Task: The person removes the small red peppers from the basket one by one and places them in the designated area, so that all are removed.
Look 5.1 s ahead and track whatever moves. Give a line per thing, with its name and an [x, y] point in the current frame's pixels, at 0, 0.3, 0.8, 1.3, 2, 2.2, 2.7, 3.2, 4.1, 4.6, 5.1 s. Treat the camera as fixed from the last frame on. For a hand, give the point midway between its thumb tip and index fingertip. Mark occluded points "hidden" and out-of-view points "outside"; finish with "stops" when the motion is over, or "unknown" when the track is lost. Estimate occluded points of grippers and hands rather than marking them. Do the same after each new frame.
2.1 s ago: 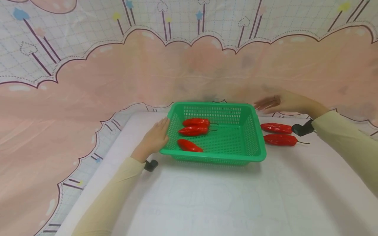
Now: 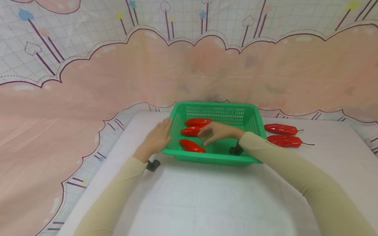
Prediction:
right hand: [197, 141] [196, 142] [196, 149] [197, 149] [195, 149] [196, 147] [194, 147] [193, 148] [198, 148] stops

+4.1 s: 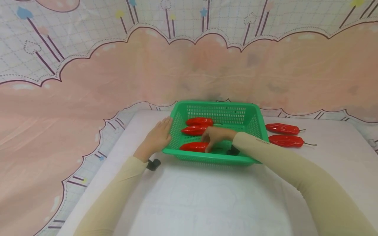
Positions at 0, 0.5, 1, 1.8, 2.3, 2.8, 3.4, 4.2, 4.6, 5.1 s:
small red pepper: [195, 147] [196, 147] [197, 146] [197, 145] [197, 143] [197, 138] [198, 130] [209, 122] [222, 119] [239, 116]
right hand: [199, 147] [201, 147] [201, 147] [202, 143] [202, 139] [203, 135] [204, 127] [216, 120] [229, 118] [249, 116]

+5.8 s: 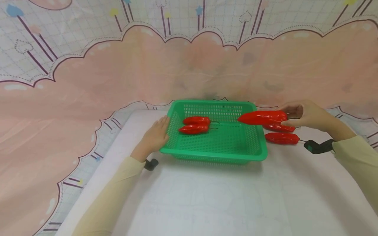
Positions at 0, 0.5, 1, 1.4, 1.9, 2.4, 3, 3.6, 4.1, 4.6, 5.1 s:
small red pepper: [263, 118] [279, 122] [294, 126] [298, 133] [295, 140] [290, 145] [288, 149] stops
right hand: [275, 119] [291, 123] [303, 128] [305, 134] [301, 142] [296, 147] [293, 150] stops

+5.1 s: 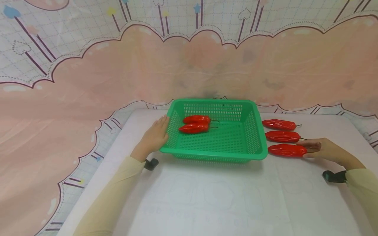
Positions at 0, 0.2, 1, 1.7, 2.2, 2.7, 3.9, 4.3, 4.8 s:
small red pepper: [287, 151] [295, 151] stops
right hand: [295, 150] [294, 150] [299, 142] [293, 118] [268, 109] [244, 106] [212, 109] [206, 108] [200, 112]

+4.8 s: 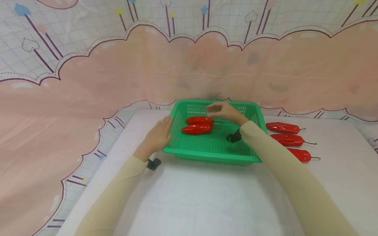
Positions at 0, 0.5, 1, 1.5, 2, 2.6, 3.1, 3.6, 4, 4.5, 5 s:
right hand: [203, 113] [202, 118] [203, 122] [203, 127] [204, 129] [203, 132] [202, 132] [202, 134] [201, 134] [201, 132] [201, 128]

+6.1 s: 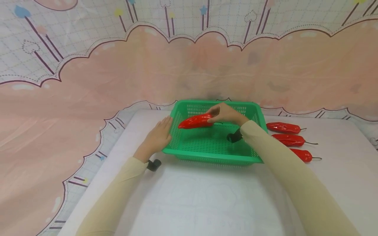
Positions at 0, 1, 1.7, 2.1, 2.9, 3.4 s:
small red pepper: [196, 121] [208, 117] [229, 110] [244, 110] [274, 118] [296, 119]
right hand: [202, 119] [215, 115] [239, 108] [256, 108] [286, 117] [306, 119]

